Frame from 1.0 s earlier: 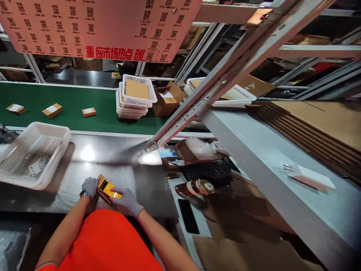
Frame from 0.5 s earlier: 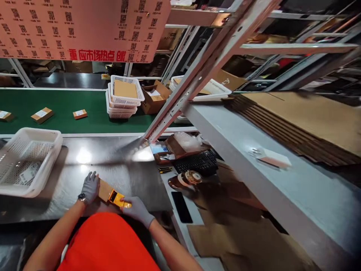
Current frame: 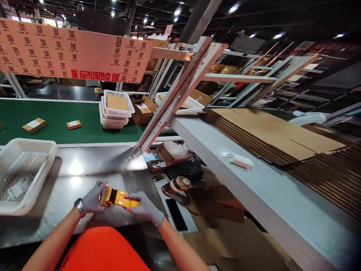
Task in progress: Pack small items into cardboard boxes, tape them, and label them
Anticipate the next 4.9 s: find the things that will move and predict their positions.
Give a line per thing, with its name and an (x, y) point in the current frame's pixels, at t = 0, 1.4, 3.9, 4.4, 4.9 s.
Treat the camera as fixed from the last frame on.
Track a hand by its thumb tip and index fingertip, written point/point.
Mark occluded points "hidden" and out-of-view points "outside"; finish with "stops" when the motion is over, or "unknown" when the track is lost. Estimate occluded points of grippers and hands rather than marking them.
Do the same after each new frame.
small brown cardboard box: (104, 197) (89, 197) (78, 182) (86, 179) (86, 179)
yellow tape dispenser: hidden (107, 198) (127, 177) stops
white shipping label: (20, 187) (20, 187) hidden hidden (92, 182)
left hand: (105, 208)/(110, 183) (86, 210)/(88, 191) unknown

